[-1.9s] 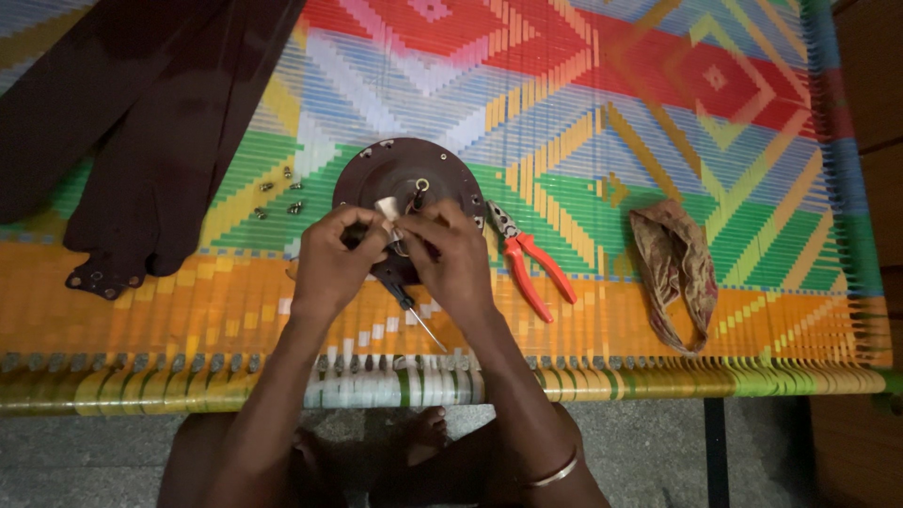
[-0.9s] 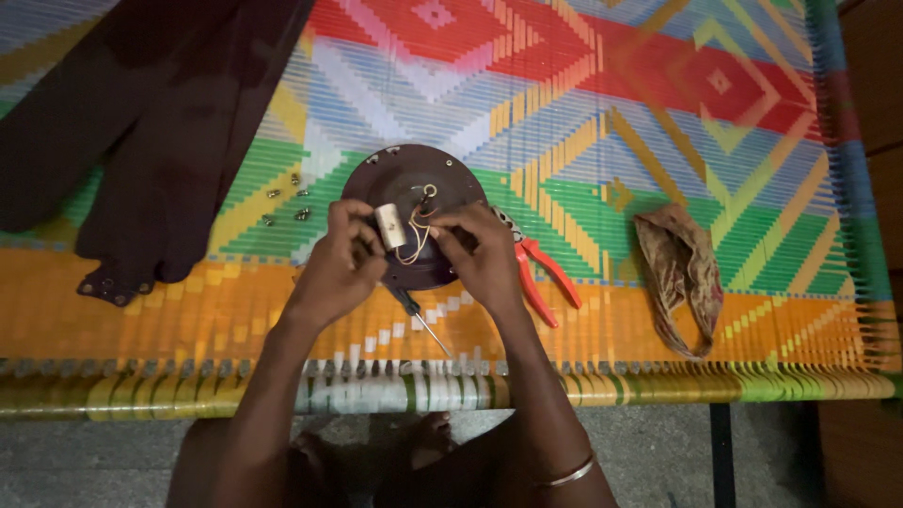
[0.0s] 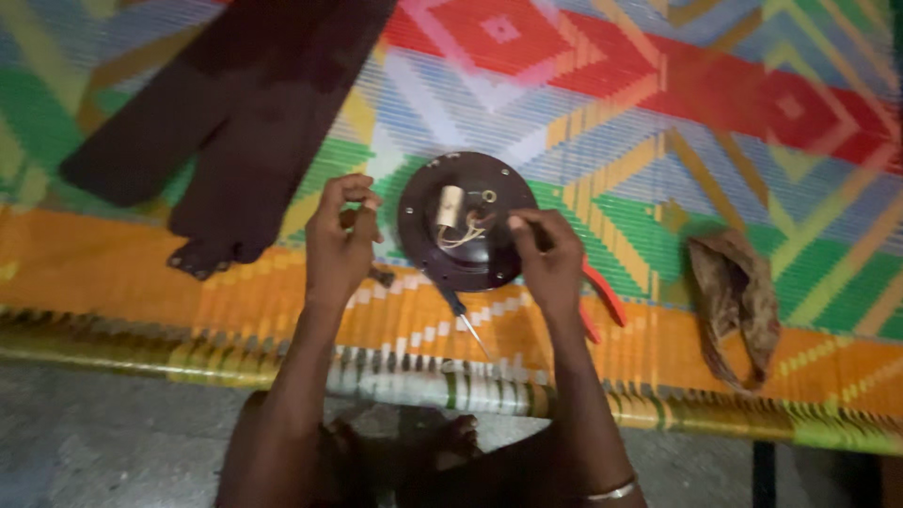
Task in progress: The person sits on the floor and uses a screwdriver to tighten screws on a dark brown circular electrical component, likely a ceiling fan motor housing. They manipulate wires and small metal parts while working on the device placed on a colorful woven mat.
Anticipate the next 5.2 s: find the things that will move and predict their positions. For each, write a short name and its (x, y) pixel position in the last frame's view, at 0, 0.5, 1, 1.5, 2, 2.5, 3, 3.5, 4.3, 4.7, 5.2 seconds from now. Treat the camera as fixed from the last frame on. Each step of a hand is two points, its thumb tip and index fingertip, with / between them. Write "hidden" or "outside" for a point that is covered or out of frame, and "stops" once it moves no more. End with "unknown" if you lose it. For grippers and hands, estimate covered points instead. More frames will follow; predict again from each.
grey metal clamp bracket: (381, 277) (365, 272) (367, 279) (284, 233) (208, 202) (194, 206) (220, 209) (280, 220) (297, 242) (346, 267) (372, 259)
dark-handled screwdriver: (460, 312) (460, 312) (460, 312) (449, 299) (415, 319) (404, 312) (403, 308) (407, 309) (420, 295) hidden hidden
left hand: (368, 206)/(365, 184) (350, 291)/(354, 253) (366, 272)/(361, 261) (299, 205)/(295, 199) (219, 196)/(224, 184) (223, 195)/(221, 185) (251, 200)/(243, 186) (303, 205)/(283, 185) (328, 216)/(314, 174) (364, 237)/(356, 191) (383, 240)/(366, 196)
right hand: (516, 222)/(515, 215) (529, 232)/(539, 265) (532, 253)/(536, 273) (440, 308)/(460, 302) (424, 337)/(434, 324) (424, 345)/(409, 306) (396, 324)/(404, 293) (398, 318)/(406, 294) (425, 320)/(412, 276) (419, 326)/(412, 294) (374, 418)/(380, 402)

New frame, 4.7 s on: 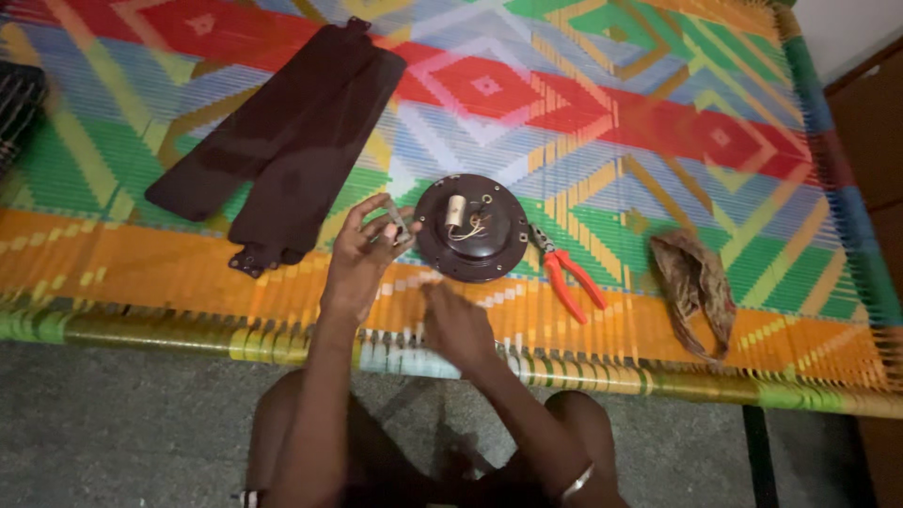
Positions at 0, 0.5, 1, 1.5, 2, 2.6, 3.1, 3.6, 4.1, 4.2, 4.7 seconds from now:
grey metal clamp bracket: (397, 220) (409, 221) (423, 222) (426, 221) (429, 222) (425, 223) stops
left hand: (395, 228)/(387, 198) (408, 232)/(393, 204) (422, 233)/(404, 206) (423, 233)/(407, 204) (425, 234)/(410, 204) (427, 232)/(415, 206) (422, 232)/(410, 204) (421, 228)/(404, 202) stops
right hand: (432, 315)/(426, 288) (392, 416)/(396, 401) (392, 423)/(401, 418) (402, 433)/(410, 426) (395, 423)/(401, 418) (395, 432)/(395, 423) (392, 454)/(389, 440) (390, 450)/(390, 442) (395, 429)/(408, 422) (401, 416)/(401, 413) (394, 417)/(400, 415)

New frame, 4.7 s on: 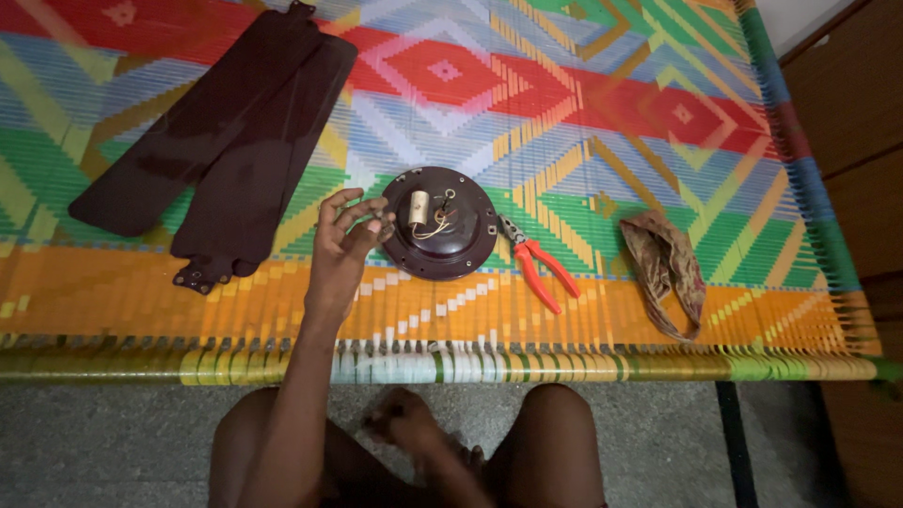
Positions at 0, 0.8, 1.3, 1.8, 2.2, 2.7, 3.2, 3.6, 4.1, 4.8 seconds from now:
white cylindrical capacitor with wires: (419, 207) (419, 207) (419, 207) (419, 207) (419, 207) (423, 193) (426, 184) (429, 176) (432, 167) (419, 170)
grey metal clamp bracket: (382, 222) (386, 229) (390, 238) (429, 247) (488, 209) (477, 208) (473, 198) (472, 198) (467, 201) (448, 193)
dark-handled screwdriver: hidden (390, 432) (517, 328) (472, 297) (495, 285) (482, 286) (480, 279) (481, 279) (482, 281) hidden
left hand: (378, 223)/(360, 192) (389, 231)/(367, 215) (388, 233)/(379, 209) (429, 257)/(410, 244) (426, 267)/(368, 221) (419, 215)/(398, 182) (445, 211)/(431, 202) (432, 207)/(431, 197) (433, 208)/(432, 197) (429, 211)/(424, 179)
right hand: (373, 420)/(380, 417) (397, 419)/(407, 428) (514, 248)/(512, 255) (437, 253)/(440, 231) (490, 219)/(490, 218) (479, 217)/(484, 219) (475, 210)/(482, 209) (475, 210)/(484, 202) (470, 213)/(483, 199) (460, 211)/(469, 193)

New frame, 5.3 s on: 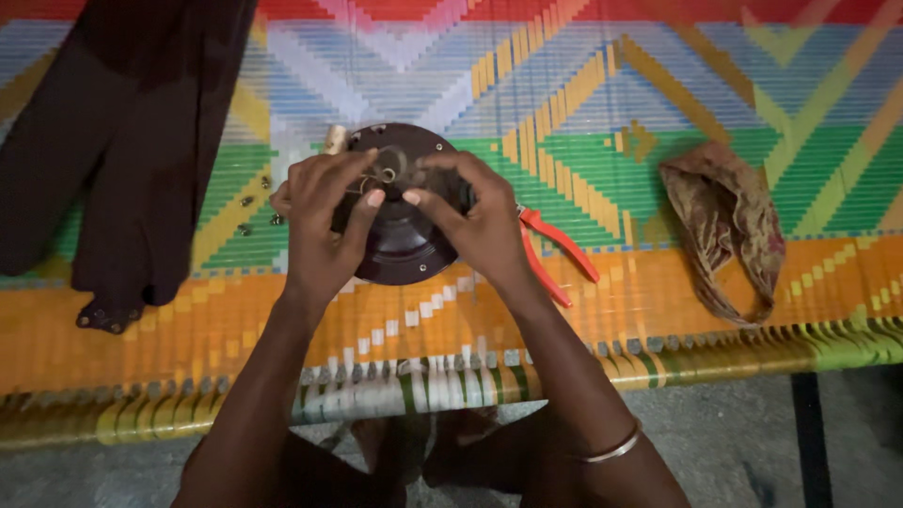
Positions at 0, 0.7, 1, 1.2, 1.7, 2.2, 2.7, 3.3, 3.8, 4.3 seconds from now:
grey metal clamp bracket: (401, 168) (402, 188) (408, 186) (412, 188) (412, 191) (414, 192) (418, 190) (404, 198) (395, 199) (391, 202)
dark-handled screwdriver: hidden hidden (467, 205) (468, 208) (466, 268) (466, 266) (467, 268) (463, 269) hidden hidden
left hand: (379, 197)/(371, 157) (375, 194)/(377, 169) (379, 200)/(370, 162) (386, 205)/(372, 164) (402, 213)/(390, 186) (384, 202)/(378, 167) (385, 205)/(378, 169) (384, 202)/(383, 168) (412, 237)/(381, 158) (386, 242)/(372, 220)
right hand: (412, 197)/(425, 167) (406, 208)/(414, 176) (424, 200)/(426, 167) (419, 199)/(417, 162) (426, 194)/(414, 157) (425, 189)/(416, 155) (427, 182)/(420, 156) (416, 194)/(410, 168) (406, 214)/(415, 174) (394, 216)/(417, 188)

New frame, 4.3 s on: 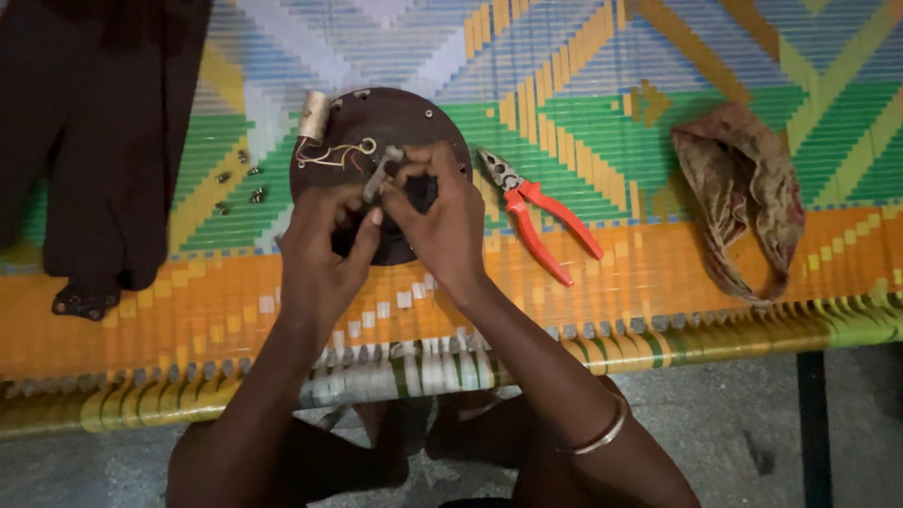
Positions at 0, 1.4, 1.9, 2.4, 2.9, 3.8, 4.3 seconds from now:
grey metal clamp bracket: (381, 174) (410, 158) (393, 168) (391, 170) (408, 166) (396, 161) (393, 158)
dark-handled screwdriver: hidden (449, 264) (439, 293) (451, 247) (464, 197) (460, 190) (449, 257)
left hand: (376, 218)/(361, 194) (382, 204)/(370, 182) (363, 183)/(339, 153) (373, 182)/(374, 140) (363, 195)/(346, 152) (402, 199)/(369, 181) (394, 193)/(368, 177)
right hand: (385, 189)/(409, 158) (408, 182)/(420, 146) (382, 195)/(405, 154) (386, 198)/(411, 162) (423, 178)/(434, 151) (408, 170)/(409, 158) (410, 169)/(408, 156)

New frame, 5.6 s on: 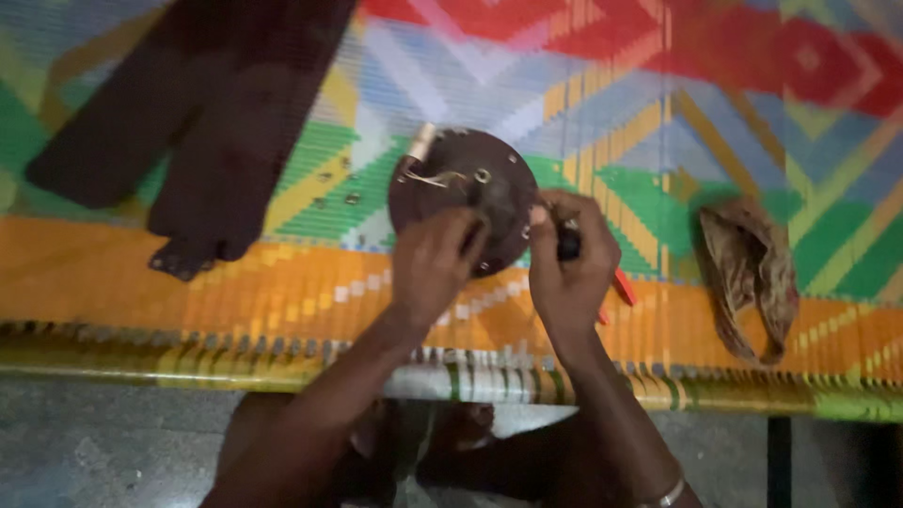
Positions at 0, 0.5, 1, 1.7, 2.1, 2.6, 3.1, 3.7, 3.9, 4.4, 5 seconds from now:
grey metal clamp bracket: (480, 206) (545, 264) (536, 257) (532, 237) (530, 227) (521, 224) (529, 229) (529, 229) stops
dark-handled screwdriver: (567, 244) (451, 318) (475, 293) (523, 243) (573, 277) (552, 278) (557, 311) (553, 308) (551, 305) (554, 304) (552, 311)
small metal screw: (361, 240) (368, 229) hidden hidden hidden hidden (518, 240) stops
left hand: (481, 232)/(474, 221) (536, 286)/(551, 253) (533, 275)/(536, 247) (523, 274)/(526, 238) (505, 252)/(512, 226) (504, 249)/(510, 225) (506, 254)/(512, 228) stops
right hand: (542, 208)/(545, 196) (374, 236)/(373, 222) (364, 238)/(367, 209) (488, 223)/(487, 212) (543, 253)/(545, 245) (522, 252)/(532, 245) (528, 246)/(548, 240) (528, 245)/(544, 236) (527, 243)/(543, 234) (522, 246)/(529, 240) (522, 247)/(520, 247)

